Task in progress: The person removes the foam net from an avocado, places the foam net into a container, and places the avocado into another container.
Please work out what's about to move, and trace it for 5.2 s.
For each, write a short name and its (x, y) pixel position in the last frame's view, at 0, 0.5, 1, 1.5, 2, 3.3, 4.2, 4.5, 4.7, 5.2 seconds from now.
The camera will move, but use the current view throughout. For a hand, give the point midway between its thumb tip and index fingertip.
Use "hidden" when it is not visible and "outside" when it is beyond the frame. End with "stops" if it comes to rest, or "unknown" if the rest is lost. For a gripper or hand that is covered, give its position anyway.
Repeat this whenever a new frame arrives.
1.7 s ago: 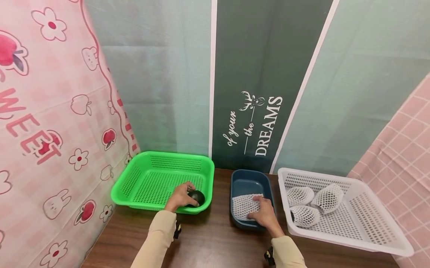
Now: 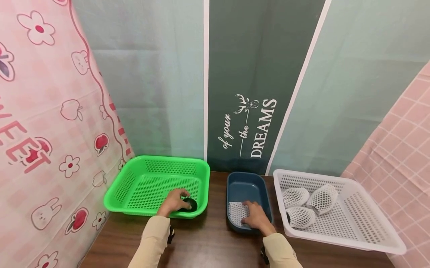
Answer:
left hand: (194, 205) (194, 200) (198, 184) (205, 178) (214, 174) (256, 196) (271, 206) (274, 206) (276, 207) (284, 212)
right hand: (247, 216) (246, 207) (251, 194) (268, 190) (280, 192) (298, 200) (308, 205) (310, 206) stops

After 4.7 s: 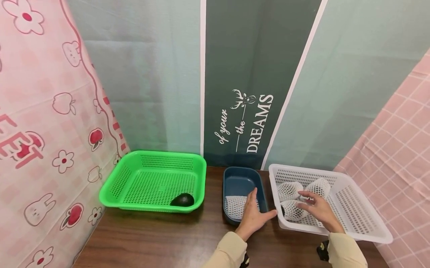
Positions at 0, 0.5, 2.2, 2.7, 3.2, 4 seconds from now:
left hand: (272, 201) (279, 205) (291, 216) stops

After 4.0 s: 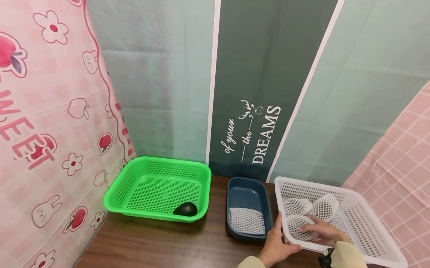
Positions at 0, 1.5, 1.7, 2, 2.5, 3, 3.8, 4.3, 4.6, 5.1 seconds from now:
dark green avocado: (300, 226) (307, 220) (308, 219) (309, 217) (306, 214) (299, 215) (287, 215) (279, 213) (273, 212) (264, 209)
white foam net: (300, 226) (308, 220) (310, 219) (310, 217) (307, 214) (299, 215) (287, 215) (279, 213) (273, 212) (264, 209)
left hand: (298, 232) (294, 226) (292, 222) (288, 218) (284, 211) (284, 207) (280, 211) (271, 210) (264, 207) (255, 206)
right hand: (310, 226) (318, 221) (320, 220) (320, 218) (316, 214) (305, 215) (293, 215) (289, 213) (285, 212) (276, 211)

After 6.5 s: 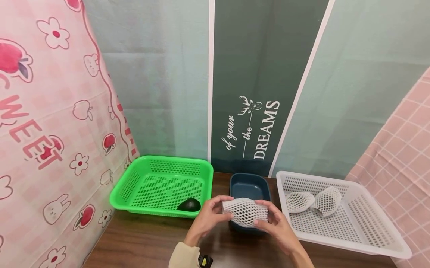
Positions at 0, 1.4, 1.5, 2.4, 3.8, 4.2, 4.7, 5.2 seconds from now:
dark green avocado: (245, 212) (237, 240) (236, 243) (234, 251) stops
white foam net: (245, 212) (237, 240) (237, 243) (234, 251) stops
left hand: (238, 210) (231, 239) (230, 242) (228, 251) (219, 249) (220, 250) (223, 251) (224, 252)
right hand: (260, 214) (251, 243) (251, 246) (250, 254) stops

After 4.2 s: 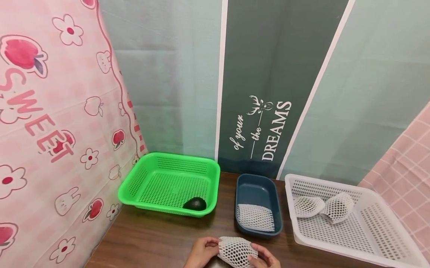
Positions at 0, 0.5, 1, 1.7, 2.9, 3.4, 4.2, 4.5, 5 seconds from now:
dark green avocado: (236, 252) (236, 252) (235, 253) (224, 244) (208, 242) (205, 240) (194, 210) (189, 202) (188, 194)
white foam net: (238, 252) (238, 251) (239, 251) (242, 251) (255, 256) (263, 249) (269, 226) (268, 218) (267, 212)
left hand: (225, 251) (228, 252) (228, 253) (220, 245) (214, 244) (209, 242) (197, 212) (192, 201) (192, 194)
right hand: (253, 254) (254, 256) (255, 256) (261, 257) (274, 257) (283, 250) (289, 228) (288, 221) (286, 212)

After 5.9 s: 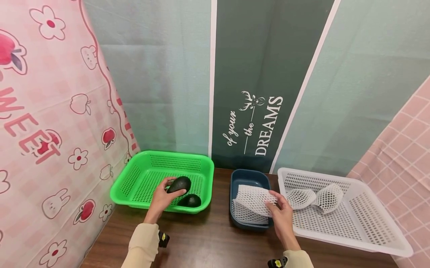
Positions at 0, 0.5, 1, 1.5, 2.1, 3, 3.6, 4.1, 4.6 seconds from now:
white foam net: (256, 200) (254, 199) (252, 196) (250, 195) (247, 199) (245, 203) (245, 203) (245, 202) (247, 191)
right hand: (274, 198) (271, 197) (268, 193) (265, 193) (259, 199) (251, 208) (250, 206) (252, 203) (256, 195)

